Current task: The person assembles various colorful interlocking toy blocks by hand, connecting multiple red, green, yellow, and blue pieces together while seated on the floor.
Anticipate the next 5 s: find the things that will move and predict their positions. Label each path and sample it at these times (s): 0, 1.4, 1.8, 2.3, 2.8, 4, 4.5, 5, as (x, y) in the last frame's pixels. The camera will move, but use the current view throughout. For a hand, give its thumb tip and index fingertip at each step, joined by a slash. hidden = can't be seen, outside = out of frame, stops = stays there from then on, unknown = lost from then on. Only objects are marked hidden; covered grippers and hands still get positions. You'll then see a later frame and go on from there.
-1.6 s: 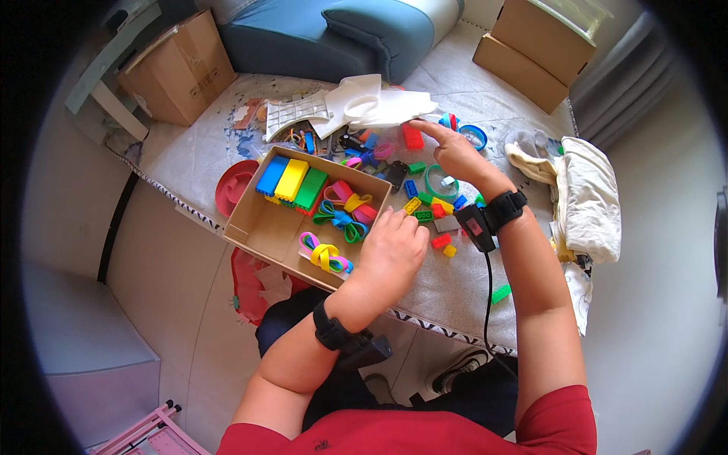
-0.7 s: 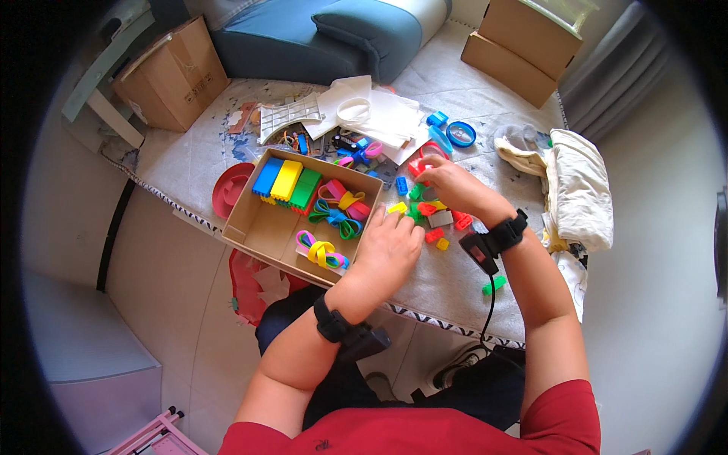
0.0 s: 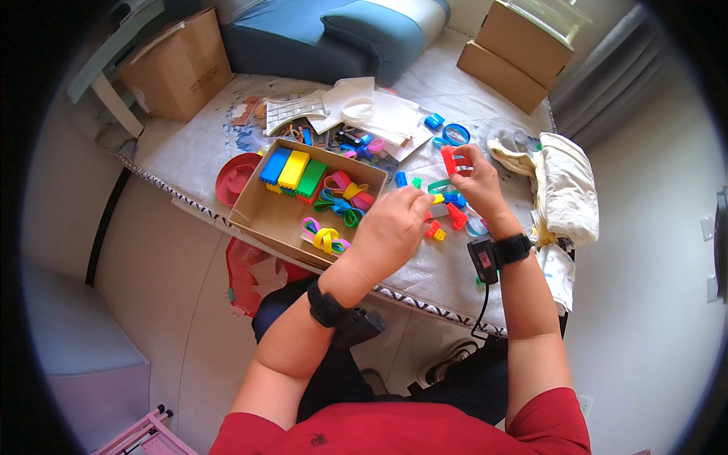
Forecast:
red block stack: (449, 160) (447, 260) (445, 258) (452, 259) (437, 260) stops
red toy block: (428, 218) (437, 251) (438, 249) hidden hidden hidden hidden hidden
red toy block: (457, 217) (457, 217) (457, 217) (457, 217) (452, 218) (462, 254) (465, 261) (458, 256)
left hand: (424, 224)/(431, 197) (446, 256)/(443, 244) (442, 256)/(440, 239) (454, 280)/(454, 238) (436, 278)/(437, 241) (440, 273)/(439, 261) stops
right hand: (452, 175)/(453, 155) (456, 262)/(457, 253) (455, 262)/(457, 253) (468, 250)/(460, 246) (450, 229)/(454, 213) (461, 259)/(459, 243) (466, 256)/(462, 248) (457, 260)/(458, 252)

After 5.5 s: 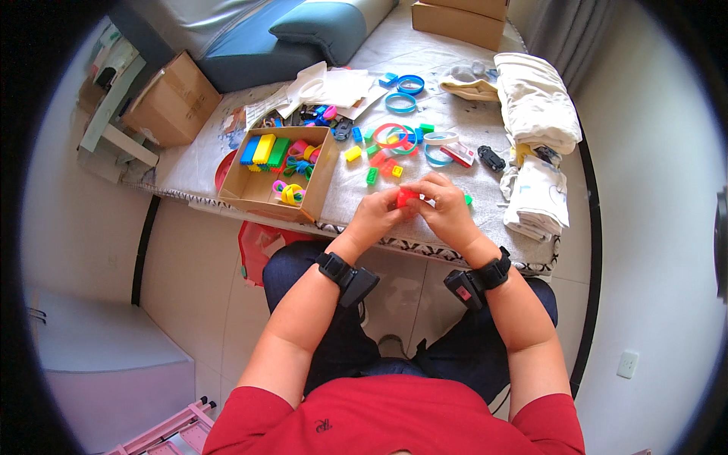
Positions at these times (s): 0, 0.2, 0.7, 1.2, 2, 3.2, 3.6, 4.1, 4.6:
red block stack: (404, 198) (404, 200) (402, 201) (418, 190) (418, 210) (271, 140) (280, 154) (277, 151) hidden
left hand: (413, 207)/(411, 198) (414, 210)/(412, 197) (412, 210)/(410, 196) (406, 200)/(405, 182) (407, 215)/(405, 201) (255, 143)/(251, 134) (266, 156)/(266, 156) (267, 161)/(271, 161) (279, 148)/(280, 145)
right hand: (413, 201)/(408, 190) (414, 203)/(409, 192) (409, 205)/(406, 196) (433, 194)/(432, 179) (434, 216)/(429, 203) (279, 140)/(278, 131) (289, 152)/(279, 148) (296, 160)/(290, 157) (343, 134)/(334, 129)

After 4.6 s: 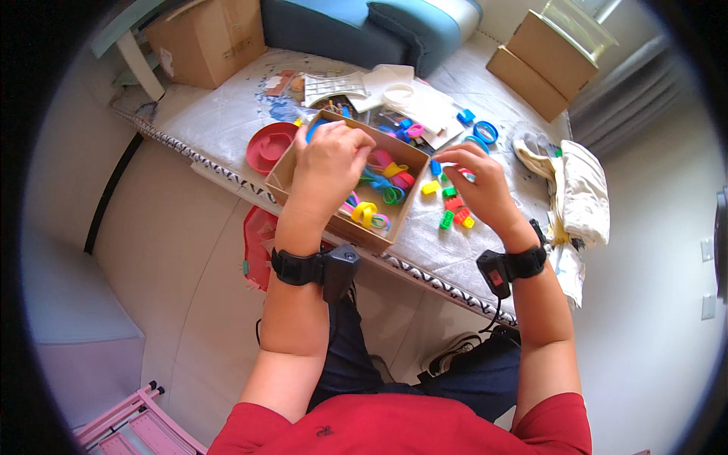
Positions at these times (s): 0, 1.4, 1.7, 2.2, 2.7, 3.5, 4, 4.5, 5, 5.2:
red wristband: (466, 175) (500, 183) (493, 242) (512, 246) (517, 242) stops
teal green wristband: hidden (500, 190) (499, 239) (513, 244) stops
green toy block: (451, 173) (451, 173) (451, 173) (451, 173) (451, 173) (450, 173) (467, 187) (480, 248) (479, 224) (477, 223)
left hand: (370, 152)/(368, 147) (455, 220)/(464, 202) (485, 245)/(505, 206) (478, 257)/(491, 235) (477, 255)/(483, 244) (450, 217)/(454, 214) (448, 204)/(456, 190) (473, 255)/(484, 240) (473, 232)/(475, 219) (474, 230)/(475, 218)
right hand: (448, 172)/(442, 162) (494, 205)/(497, 199) (501, 243)/(494, 244) (515, 237)/(515, 225) (496, 280)/(511, 266) (453, 178)/(451, 169) (467, 195)/(472, 184) (480, 252)/(486, 238) (501, 184)/(501, 176) (496, 183)/(493, 177)

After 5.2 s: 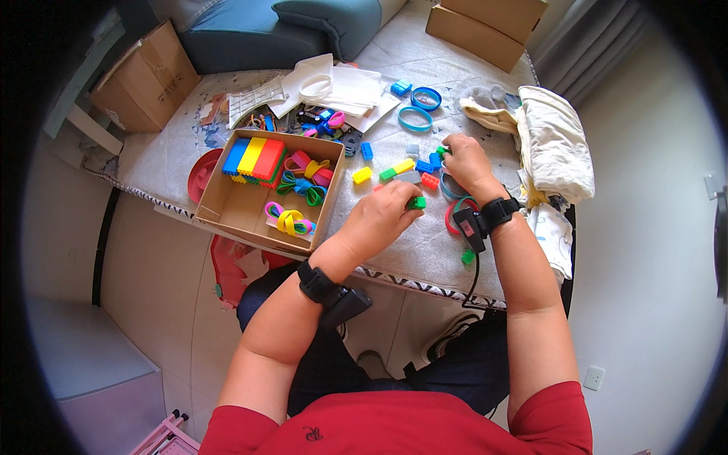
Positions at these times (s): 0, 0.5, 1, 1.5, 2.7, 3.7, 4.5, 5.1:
green toy block: (417, 204) (425, 199) (433, 216) (435, 218) (436, 219) (440, 218) (535, 280) (543, 315)
green toy block: (441, 151) (443, 194) (447, 220) (445, 219) (445, 219) (449, 218) (545, 285) (554, 326)
left hand: (419, 211)/(416, 197) (427, 211)/(426, 192) (432, 227)/(431, 208) (431, 231)/(431, 214) (436, 230)/(434, 217) (441, 232)/(443, 209) (529, 290)/(536, 266) (533, 322)/(541, 299)
right hand: (448, 151)/(445, 145) (451, 198)/(443, 180) (441, 228)/(438, 207) (442, 228)/(439, 208) (442, 227)/(439, 211) (447, 225)/(445, 207) (537, 284)/(540, 264) (543, 316)/(549, 298)

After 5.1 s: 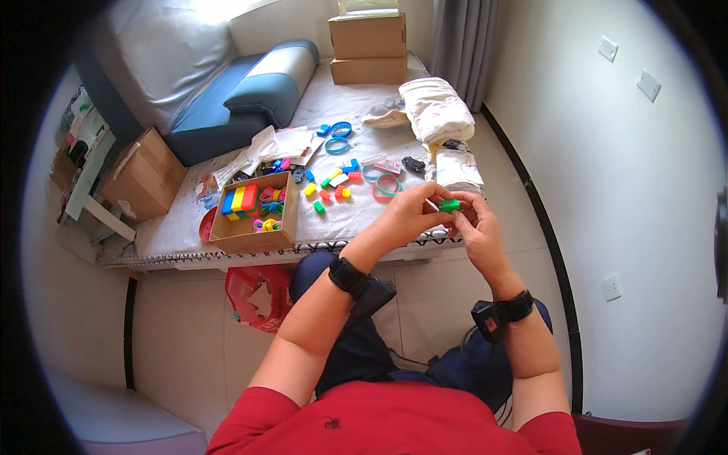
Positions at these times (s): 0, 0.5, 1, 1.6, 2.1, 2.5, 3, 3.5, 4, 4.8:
green toy block: (447, 206) (440, 208) (398, 198) (395, 213) (403, 173) (397, 115) (352, 50) (280, 52) (306, 49) (348, 162)
green toy block: (454, 205) (447, 205) (404, 197) (400, 211) (410, 171) (408, 112) (365, 47) (291, 48) (317, 46) (355, 159)
left hand: (448, 219)/(446, 201) (446, 220)/(440, 200) (402, 208)/(399, 193) (398, 222)/(396, 206) (413, 184)/(403, 174) (407, 121)/(399, 118) (359, 59)/(357, 62) (281, 64)/(287, 59) (310, 53)/(308, 57) (349, 166)/(350, 162)
right hand: (453, 210)/(450, 196) (448, 211)/(443, 199) (407, 206)/(402, 193) (403, 217)/(399, 203) (418, 168)/(406, 162) (413, 107)/(402, 108) (370, 36)/(360, 39) (290, 39)/(287, 39) (318, 39)/(311, 40) (356, 161)/(352, 157)

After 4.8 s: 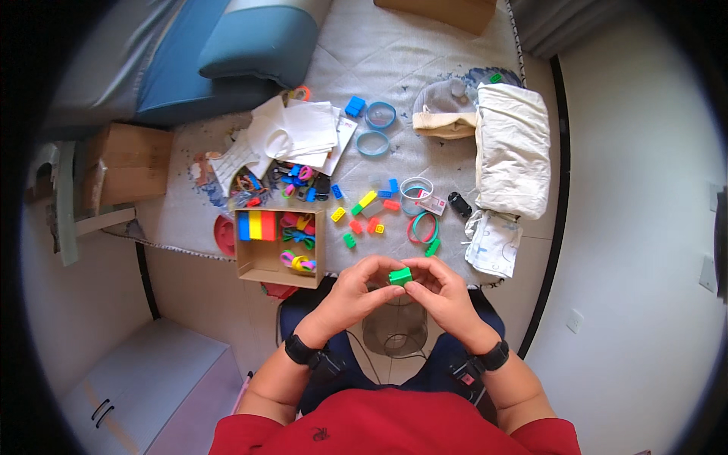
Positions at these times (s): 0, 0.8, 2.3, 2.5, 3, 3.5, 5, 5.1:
red toy block: (372, 225) (372, 225) (372, 225) (375, 228) (397, 235) (397, 241) (392, 243) (385, 235)
green toy block: (397, 276) (399, 244) (381, 248) (375, 239) (383, 231) (386, 228) (381, 233) (374, 230)
green toy block: (405, 274) (404, 243) (387, 247) (380, 239) (389, 231) (392, 228) (386, 230) (378, 228)
left hand: (399, 291)/(398, 268) (403, 255)/(400, 234) (381, 259)/(385, 240) (376, 248)/(378, 229) (388, 240)/(388, 221) (393, 235)/(393, 219) (387, 237)/(388, 222) (383, 235)/(382, 217)
right hand: (406, 286)/(402, 265) (406, 251)/(404, 236) (385, 224)/(375, 219) (383, 225)/(375, 220) (398, 234)/(397, 223) (398, 240)/(396, 226) (390, 252)/(384, 233) (393, 235)/(390, 215)

